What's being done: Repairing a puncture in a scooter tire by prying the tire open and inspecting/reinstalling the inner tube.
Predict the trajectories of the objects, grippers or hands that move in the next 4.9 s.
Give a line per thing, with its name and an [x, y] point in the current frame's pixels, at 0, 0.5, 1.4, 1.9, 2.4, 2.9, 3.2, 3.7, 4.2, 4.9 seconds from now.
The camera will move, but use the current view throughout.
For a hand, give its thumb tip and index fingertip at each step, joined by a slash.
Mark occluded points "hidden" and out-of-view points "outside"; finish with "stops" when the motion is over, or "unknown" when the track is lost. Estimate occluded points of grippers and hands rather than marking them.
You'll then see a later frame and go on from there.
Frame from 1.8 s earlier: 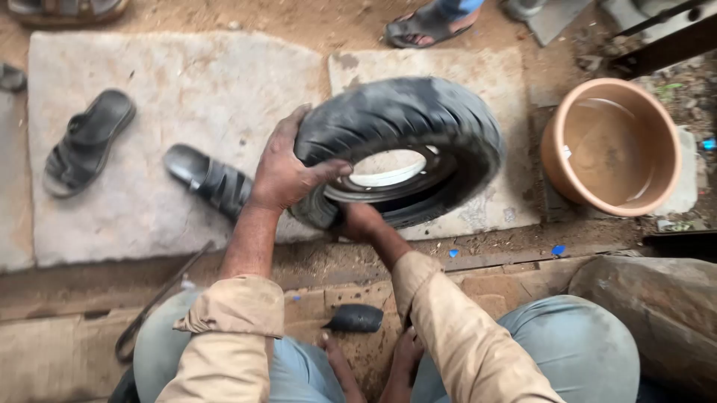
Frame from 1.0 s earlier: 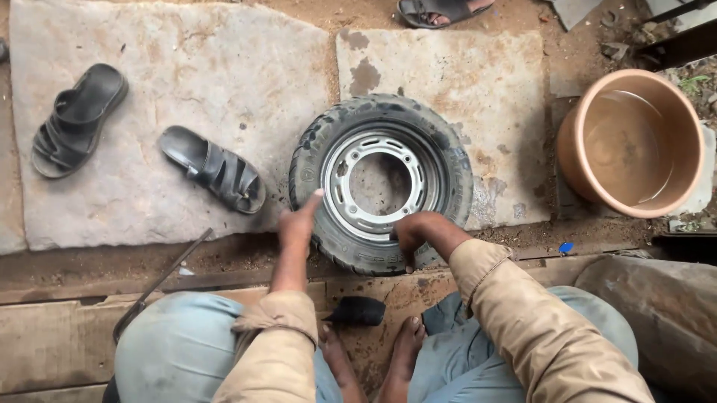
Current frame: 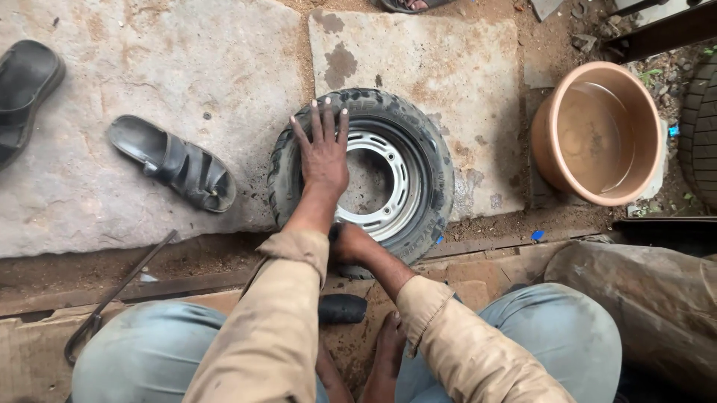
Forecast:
scooter tire with silver rim: [362, 181] [357, 184] [359, 208] [357, 216] [388, 272] stops
small black rubber piece: [341, 309] [341, 309] [341, 309] [351, 310] [339, 264] [356, 249] [357, 247] [342, 225] [347, 227] [332, 249]
left hand: [332, 162]/[341, 107] [320, 180]/[302, 117] [335, 216]/[334, 200] [305, 198]/[300, 186] [315, 233]/[322, 248] [340, 271]/[350, 245] [336, 260]/[342, 241] [347, 234]/[344, 215] [319, 220]/[338, 215] [313, 235]/[304, 226]
right hand: [323, 258]/[331, 244] [365, 286]/[357, 245] [410, 203]/[404, 190] [305, 352]/[296, 331] [360, 270]/[352, 264] [415, 254]/[404, 252] [400, 256]/[399, 241] [359, 243]/[352, 235] [373, 238]/[379, 217] [333, 307]/[339, 255]

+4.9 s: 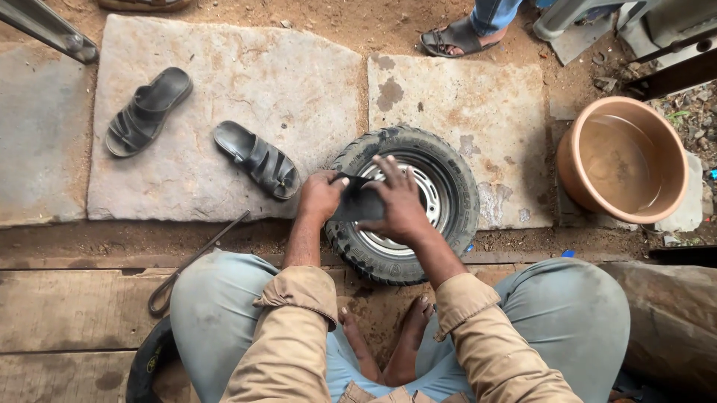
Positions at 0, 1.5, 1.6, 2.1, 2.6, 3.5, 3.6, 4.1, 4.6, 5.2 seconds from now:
scooter tire with silver rim: [400, 205] [400, 195] [402, 193] [409, 185] [417, 185] [457, 190] [447, 184] [417, 156] [398, 174] [396, 180]
small black rubber piece: [358, 199] [408, 199] [409, 196] [425, 168] [440, 147] [501, 137] [487, 128] [460, 131] [390, 184] hidden
left hand: [347, 180]/[341, 177] [311, 171]/[323, 189] [318, 160]/[327, 185] [334, 135]/[356, 178] [352, 141]/[362, 190] [395, 181]/[405, 189] [389, 175]/[399, 175] [359, 150]/[368, 129] [335, 161]/[332, 160] [335, 164]/[325, 167]
right hand: [356, 221]/[365, 183] [407, 196]/[403, 193] [408, 194]/[404, 192] [421, 175]/[418, 168] [435, 159]/[424, 152] [489, 169]/[483, 167] [480, 153]/[468, 146] [465, 128]/[447, 126] [392, 182]/[395, 178] [358, 203]/[352, 199]

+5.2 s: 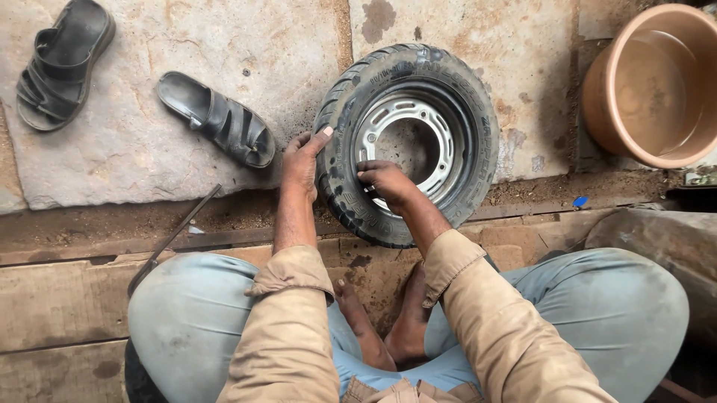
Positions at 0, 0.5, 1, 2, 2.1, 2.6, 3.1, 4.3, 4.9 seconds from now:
scooter tire with silver rim: [406, 144] [404, 150] [406, 152] [409, 160] stops
black inner tube: [137, 375] [137, 375] [137, 375] [137, 375] outside outside [464, 208] [443, 170] [432, 174]
left hand: [328, 135]/[315, 133] [321, 130]/[313, 133] [322, 126]/[315, 138] [210, 318]/[190, 339] [239, 316]/[232, 342] [72, 374]/[56, 357] [452, 256]/[477, 226] [336, 168]/[301, 156] [365, 209]/[312, 208]
right hand: [360, 175]/[351, 169] [346, 172]/[339, 178] [339, 172]/[338, 174] [422, 172]/[418, 174] [410, 183]/[408, 183] [427, 172]/[415, 167] outside/[650, 58] [481, 163]/[527, 116] [405, 215]/[410, 205]

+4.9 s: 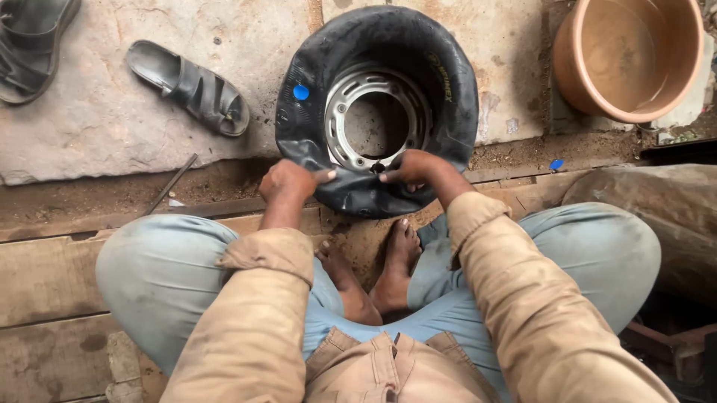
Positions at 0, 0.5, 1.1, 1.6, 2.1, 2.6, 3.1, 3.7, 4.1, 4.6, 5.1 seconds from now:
scooter tire with silver rim: [375, 123] [375, 123] [368, 134] [369, 134] [368, 140] [362, 137] [356, 133] [371, 138] [368, 140] [368, 135] [367, 134]
black inner tube: [375, 112] [366, 73] [359, 94] [359, 95] [372, 106] [360, 88] [396, 95] [410, 95] [407, 97] [405, 83] [406, 78]
left hand: [336, 170]/[288, 172] [368, 215]/[363, 197] [376, 218]/[376, 190] [379, 242]/[372, 206] [379, 240]/[374, 205] [372, 220]/[370, 213] [372, 218]/[361, 202] [292, 146]/[286, 143] [316, 142]/[268, 98] [312, 147]/[266, 98] [313, 148]/[267, 98]
right hand: [376, 178]/[384, 171] [386, 147]/[387, 133] [376, 153]/[384, 142] [376, 185]/[382, 184] [386, 203]/[390, 201] [349, 97]/[349, 89] [384, 98]/[432, 95] [348, 124]/[349, 123] [320, 165]/[321, 155] [298, 179]/[294, 174] [306, 168]/[301, 165]

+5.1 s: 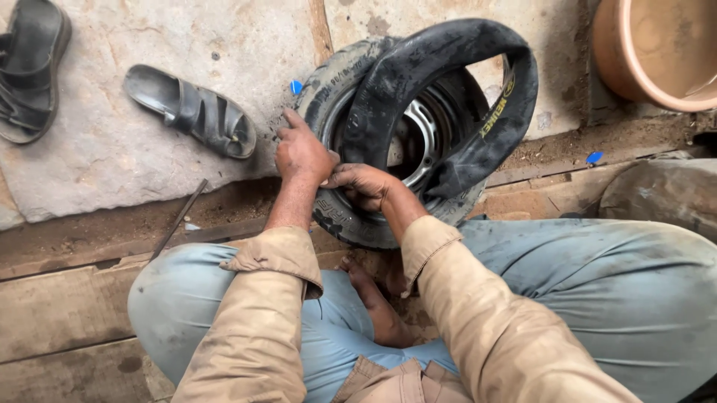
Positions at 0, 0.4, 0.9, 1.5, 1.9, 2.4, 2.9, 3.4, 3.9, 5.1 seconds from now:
left hand: [333, 159]/[280, 109] [332, 157]/[280, 109] [330, 156]/[280, 111] [329, 160]/[281, 117] [328, 133]/[279, 115] [325, 136]/[287, 123] [315, 128]/[292, 125] [312, 120]/[295, 125] [312, 122]/[297, 125] [326, 151]/[284, 109]
right hand: [326, 183]/[320, 179] [330, 179]/[322, 170] [373, 143]/[370, 146] [320, 197]/[314, 181] [318, 192]/[313, 180] [315, 181]/[313, 186] [324, 169]/[328, 180] [322, 161]/[318, 167] [324, 175]/[320, 185] [386, 115]/[390, 128]

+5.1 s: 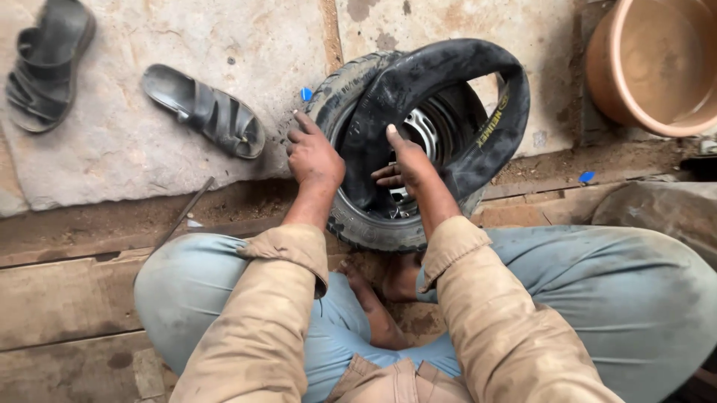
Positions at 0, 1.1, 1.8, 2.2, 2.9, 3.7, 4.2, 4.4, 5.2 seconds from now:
scooter tire with silver rim: [398, 151] [396, 157] [390, 131] [380, 114] [391, 118] [397, 133] [399, 154] [402, 152] [406, 149]
black inner tube: [434, 123] [420, 133] [431, 125] [431, 125] [412, 144] [426, 154] stops
left hand: [329, 158]/[291, 115] [338, 166]/[285, 129] [308, 110]/[272, 81] [302, 114]/[269, 113] [334, 162]/[335, 154] [335, 218]/[355, 172] [371, 261]/[365, 216] [368, 255]/[363, 220] [377, 253]/[379, 208]
right hand: [390, 126]/[393, 139] [358, 173]/[366, 190] [339, 116]/[353, 136] [373, 78]/[371, 75] [430, 155]/[441, 143] [381, 186]/[375, 178] [386, 235]/[380, 228] [386, 240]/[379, 234] [391, 239]/[387, 228]

